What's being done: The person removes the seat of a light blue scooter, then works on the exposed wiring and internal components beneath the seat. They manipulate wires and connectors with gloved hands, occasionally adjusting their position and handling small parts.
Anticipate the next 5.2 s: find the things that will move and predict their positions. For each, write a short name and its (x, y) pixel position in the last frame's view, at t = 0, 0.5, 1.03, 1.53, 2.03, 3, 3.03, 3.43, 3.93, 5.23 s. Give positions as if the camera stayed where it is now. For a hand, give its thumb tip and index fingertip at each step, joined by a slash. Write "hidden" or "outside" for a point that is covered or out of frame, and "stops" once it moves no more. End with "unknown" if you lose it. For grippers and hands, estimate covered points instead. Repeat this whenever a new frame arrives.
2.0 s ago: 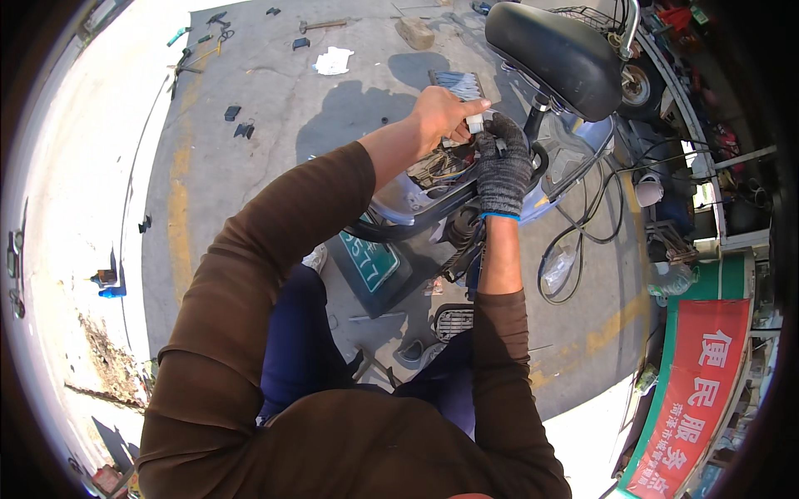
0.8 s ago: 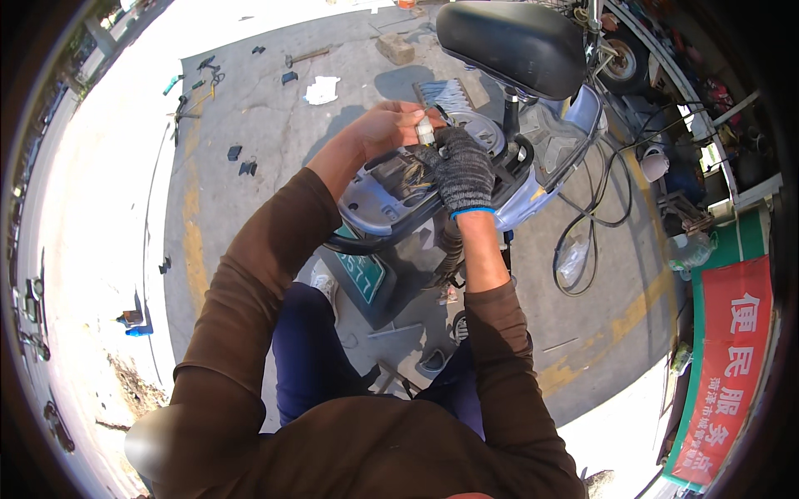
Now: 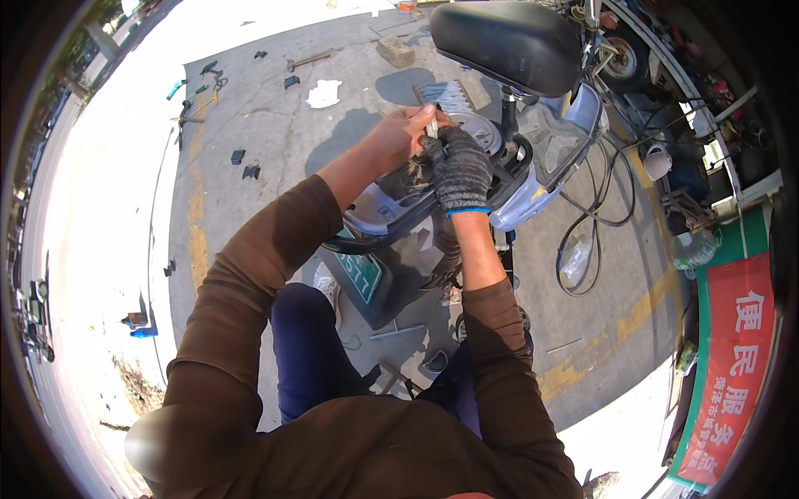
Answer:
wire bundle with white connectors: (429, 135) (436, 133) (438, 133) hidden hidden (460, 150) (461, 150) (457, 147) (448, 145) (443, 144)
left hand: (432, 106)/(449, 120) (439, 111)/(442, 127) (439, 105)/(450, 125) (451, 99)/(463, 118) (446, 98)/(456, 112) (464, 151)/(454, 159) (464, 151)/(453, 158) (462, 146)/(449, 149) (451, 137)/(449, 148) (417, 122)/(415, 125)
right hand: (429, 139)/(440, 132) (432, 139)/(451, 107) (436, 139)/(450, 102) (433, 142)/(445, 116) (436, 143)/(440, 124) (467, 131)/(463, 119) (468, 132)/(464, 120) (467, 121)/(470, 120) (463, 127)/(461, 114) (499, 122)/(496, 116)

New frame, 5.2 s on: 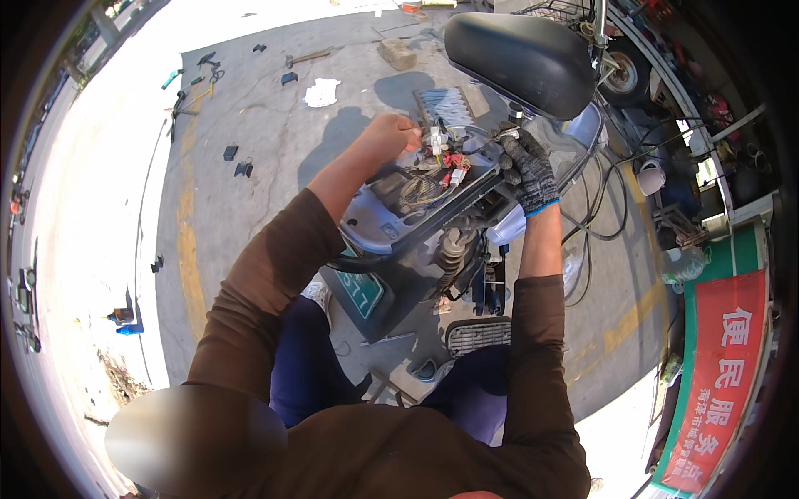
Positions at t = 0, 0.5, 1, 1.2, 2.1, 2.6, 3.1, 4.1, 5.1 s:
left hand: (422, 133)/(419, 135) (432, 162)/(430, 148) (425, 138)/(423, 140) (440, 132)/(438, 132) (427, 172)/(434, 161) (428, 157)/(430, 152) (428, 132)/(424, 128) (431, 139)/(436, 134) (450, 143)/(449, 138)
right hand: (505, 138)/(502, 132) (510, 140)/(503, 130) (508, 139)/(503, 134) (509, 138)/(503, 131) (507, 137)/(502, 133) (505, 137)/(500, 127) (493, 129)/(491, 121) (449, 145)/(451, 123) (468, 137)/(474, 120)

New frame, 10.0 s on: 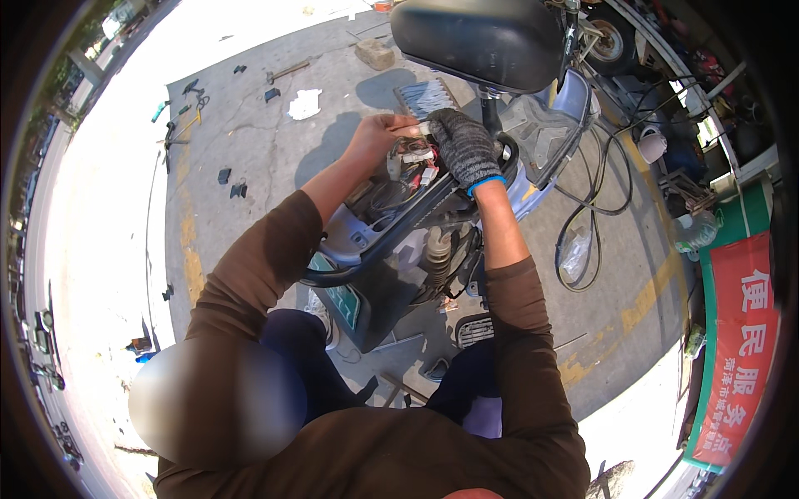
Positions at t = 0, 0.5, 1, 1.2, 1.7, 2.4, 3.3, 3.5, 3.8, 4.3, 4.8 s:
wire bundle with white connectors: (418, 148) (420, 150) (418, 151) (420, 151) (415, 144) (406, 157) (406, 157) (406, 157) (406, 157) (406, 157) (383, 153)
left hand: (417, 129)/(417, 124) (414, 137)/(415, 132) (415, 136)/(418, 132) (415, 136)/(418, 132) (404, 121)/(409, 119) (355, 311)/(366, 272) (364, 337)/(369, 327) (302, 296)/(303, 285) (265, 237)/(260, 223) (313, 166)/(326, 164) (314, 151)/(327, 151)
right hand: (432, 125)/(436, 118) (432, 128)/(434, 121) (428, 130)/(432, 123) (428, 131)/(434, 124) (461, 124)/(459, 109) (474, 302)/(473, 290) (393, 394)/(396, 390) (402, 376)/(405, 371) (412, 351)/(412, 344) (487, 216)/(484, 202) (382, 163)/(391, 113)

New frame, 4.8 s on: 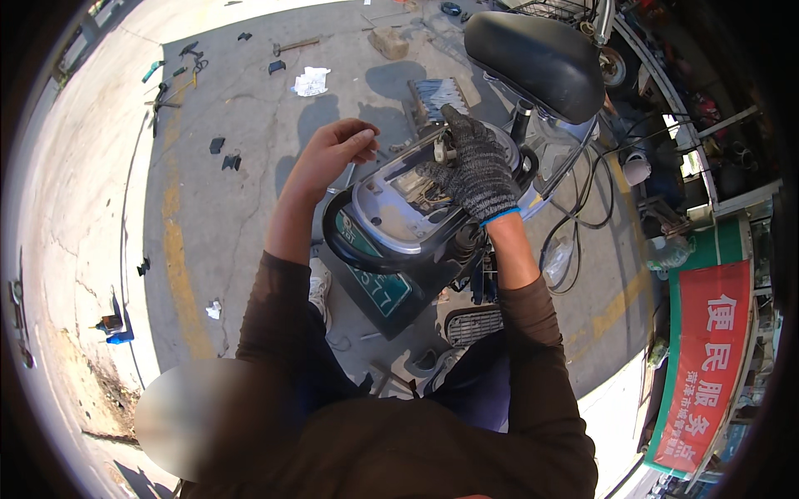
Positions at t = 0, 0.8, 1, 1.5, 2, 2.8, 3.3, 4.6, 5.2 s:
wire bundle with white connectors: (442, 148) (469, 157) (467, 154) (460, 154) stops
left hand: (369, 132)/(378, 134) (374, 137)/(381, 141) (375, 140)/(380, 142) (375, 136)/(381, 134) (280, 254)/(277, 226) (334, 369)/(358, 381) (322, 348)/(334, 385) (301, 317)/(307, 325) (464, 355)/(442, 343)
right hand: (434, 157)/(452, 112) (499, 148)/(507, 123) (504, 142)/(506, 124) (562, 190)/(556, 178) (531, 340)/(525, 334) (461, 385)/(458, 382) (444, 366)/(441, 362) (558, 383)/(549, 381) (619, 438)/(625, 438)

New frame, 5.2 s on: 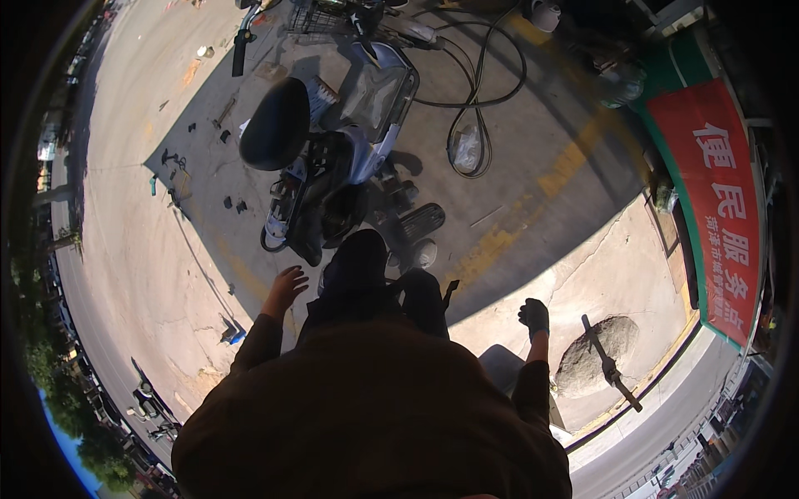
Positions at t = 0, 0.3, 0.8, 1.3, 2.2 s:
left hand: (295, 271)/(300, 267) (305, 274)/(306, 270) (315, 235)/(309, 230) (309, 149)/(307, 149) (267, 64)/(268, 67)
right hand: (522, 303)/(525, 304) (507, 301)/(503, 301) (506, 239)/(505, 247) (388, 34)/(387, 35) outside

